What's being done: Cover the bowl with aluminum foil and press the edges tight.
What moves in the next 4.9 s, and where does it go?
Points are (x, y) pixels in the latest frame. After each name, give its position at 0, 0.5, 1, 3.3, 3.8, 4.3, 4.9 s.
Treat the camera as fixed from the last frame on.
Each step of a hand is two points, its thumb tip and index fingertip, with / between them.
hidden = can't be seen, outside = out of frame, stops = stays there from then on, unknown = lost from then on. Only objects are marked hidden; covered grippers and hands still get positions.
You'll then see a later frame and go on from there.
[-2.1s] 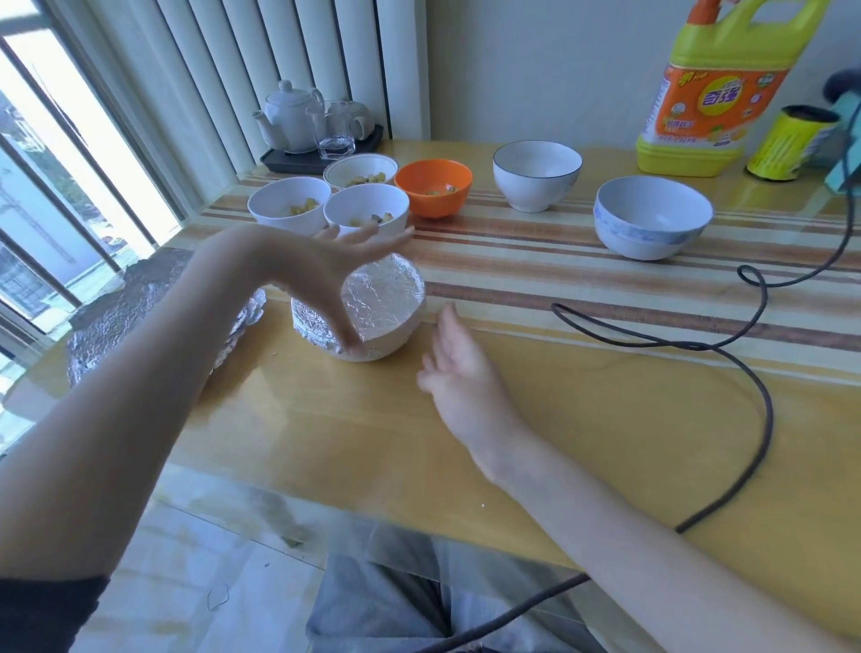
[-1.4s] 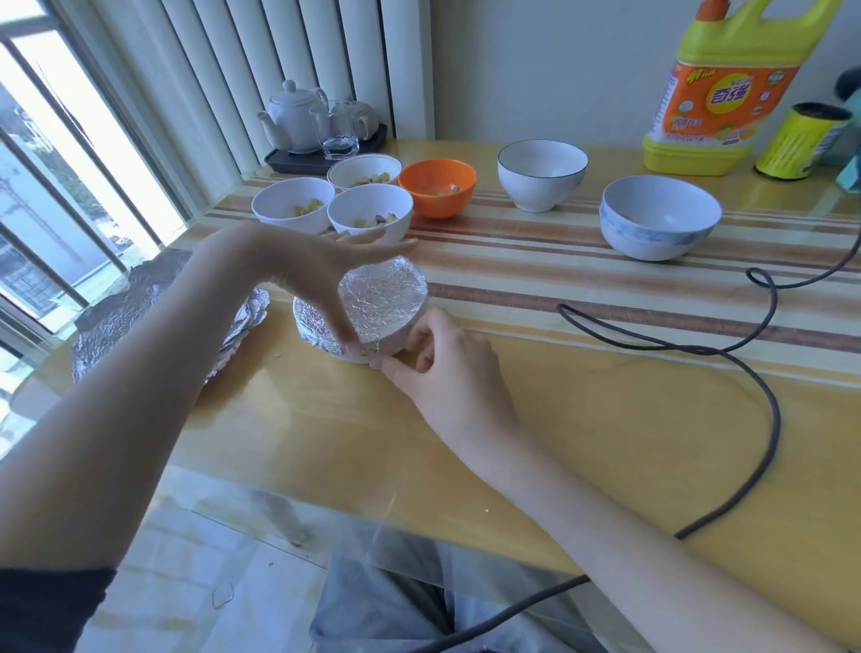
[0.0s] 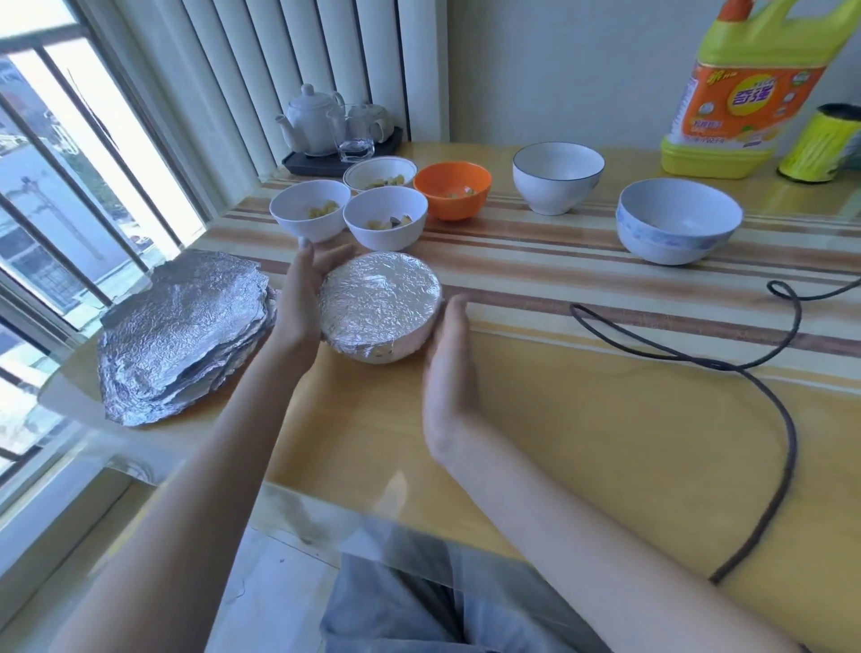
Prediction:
left hand: (305, 242)/(359, 251) (274, 200)/(326, 214) (370, 203)/(396, 236) unknown
right hand: (449, 292)/(432, 289) (483, 319)/(481, 313) (434, 327)/(454, 294) unknown

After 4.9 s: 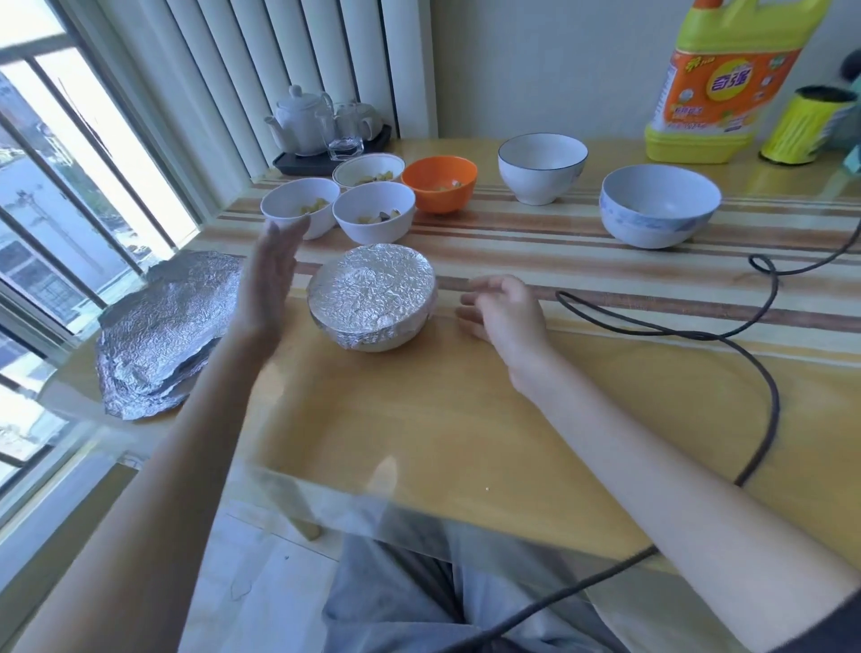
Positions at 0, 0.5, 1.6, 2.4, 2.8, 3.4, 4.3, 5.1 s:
left hand: (277, 221)/(320, 219) (418, 348)/(446, 252) (418, 343)/(443, 264) (423, 354)/(444, 265) (423, 351)/(445, 264) (422, 350)/(442, 250) (359, 368)/(422, 245) (365, 369)/(421, 250)
right hand: (478, 300)/(467, 285) (420, 318)/(426, 282) (426, 350)/(417, 304) (443, 335)/(412, 325) (438, 365)/(447, 278) (421, 262)/(441, 256) (389, 335)/(415, 287) (405, 313)/(417, 310)

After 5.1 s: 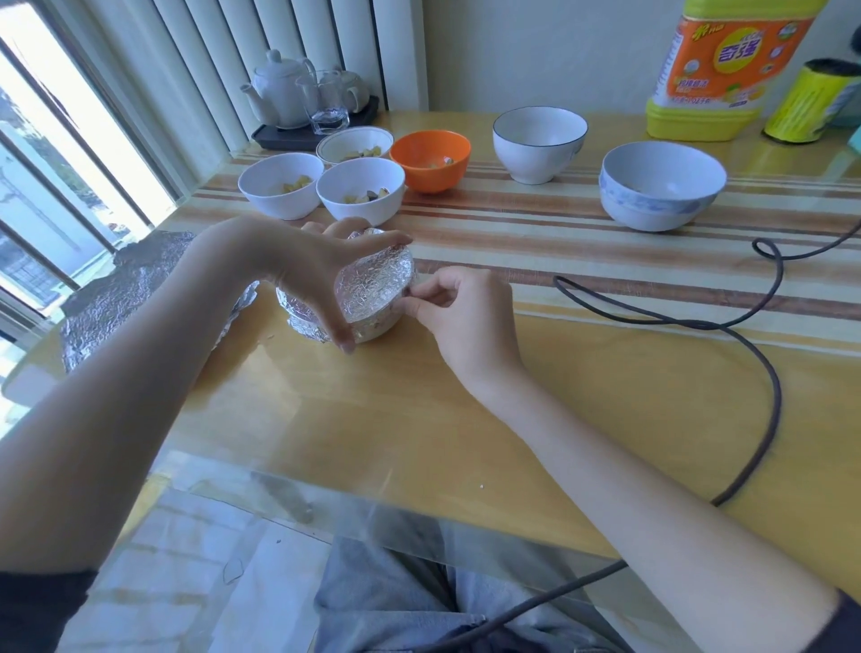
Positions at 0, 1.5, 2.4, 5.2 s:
foil-covered white bowl: (348, 285) (345, 287) (347, 288) (333, 294)
left hand: (353, 362)/(412, 233) (353, 360)/(414, 226) (356, 360)/(415, 231) (349, 352)/(398, 247)
right hand: (395, 301)/(408, 298) (410, 289)/(410, 284) (394, 314)/(410, 288) (373, 316)/(402, 288)

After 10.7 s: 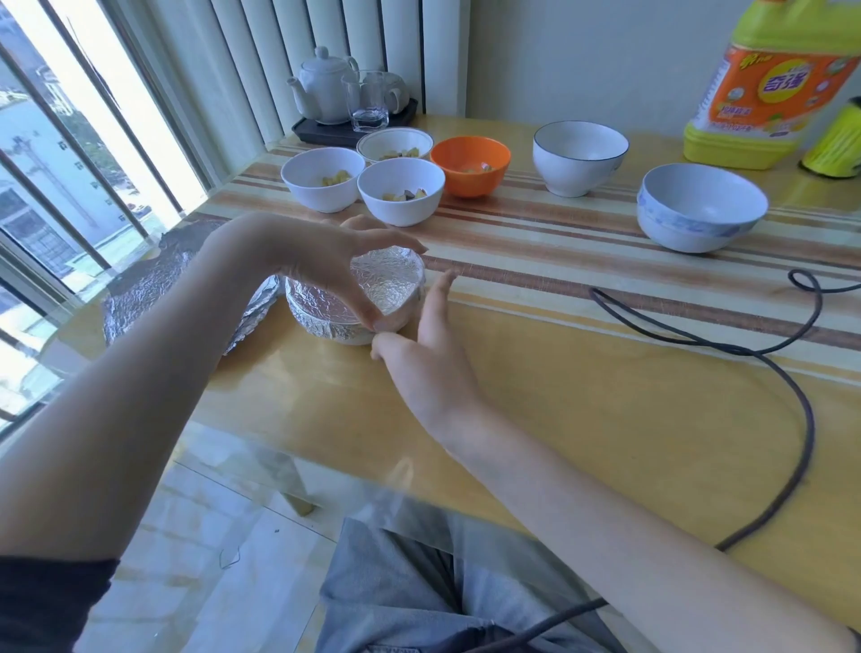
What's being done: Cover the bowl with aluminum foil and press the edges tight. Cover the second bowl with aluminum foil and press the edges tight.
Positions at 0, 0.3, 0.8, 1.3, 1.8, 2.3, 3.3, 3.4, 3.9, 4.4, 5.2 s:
foil-covered white bowl: (355, 291) (355, 289) (354, 287) (353, 285) (355, 284) (392, 294) (390, 292) (392, 294) (429, 280) (575, 220) (585, 213)
left hand: (381, 324)/(418, 239) (381, 339)/(429, 251) (386, 315)/(397, 188) (322, 210)/(356, 235) (287, 203)/(344, 231) (293, 243)/(344, 242) (305, 250)/(367, 246) (306, 248)/(366, 244) (336, 259)/(401, 248) (521, 216)/(553, 204) (529, 252)/(518, 252)

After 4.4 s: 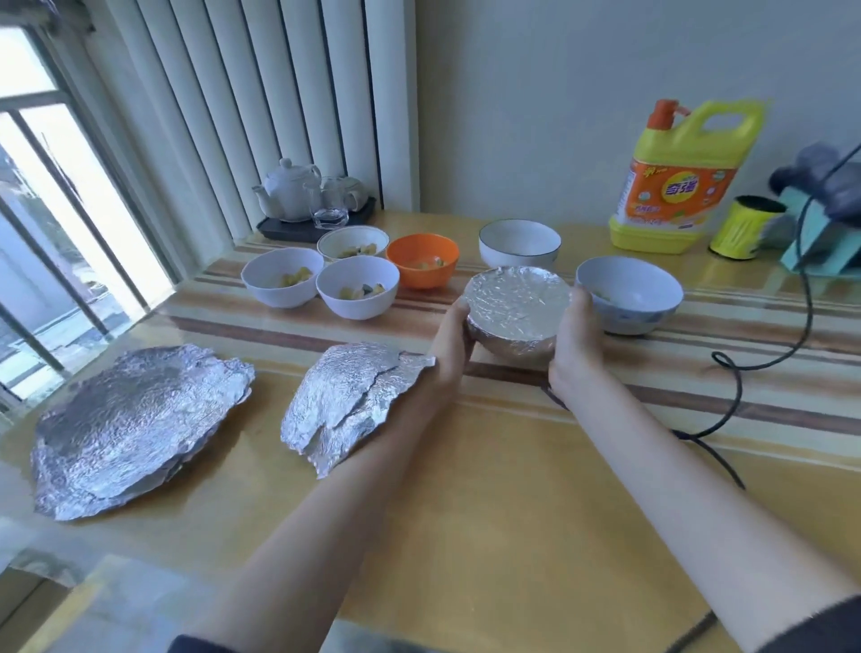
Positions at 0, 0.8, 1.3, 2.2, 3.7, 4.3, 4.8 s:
single aluminum foil sheet: (347, 399) (347, 399) (302, 426) (332, 439) (398, 356) (408, 346) (402, 347)
stack of aluminum foil sheets: (137, 425) (137, 425) (137, 425) (137, 425) (153, 417) (161, 417) (200, 409)
left hand: (470, 310)/(498, 298) (479, 345)/(468, 346) (431, 442)/(431, 413) (280, 465)/(233, 430) (163, 419)/(153, 356) (156, 432)/(75, 376) (203, 398)/(119, 358)
right hand: (570, 285)/(542, 286) (537, 330)/(527, 275) (318, 489)/(283, 396) (396, 388)/(371, 371) (425, 350)/(416, 353) (437, 345)/(427, 346) (434, 340)/(425, 342)

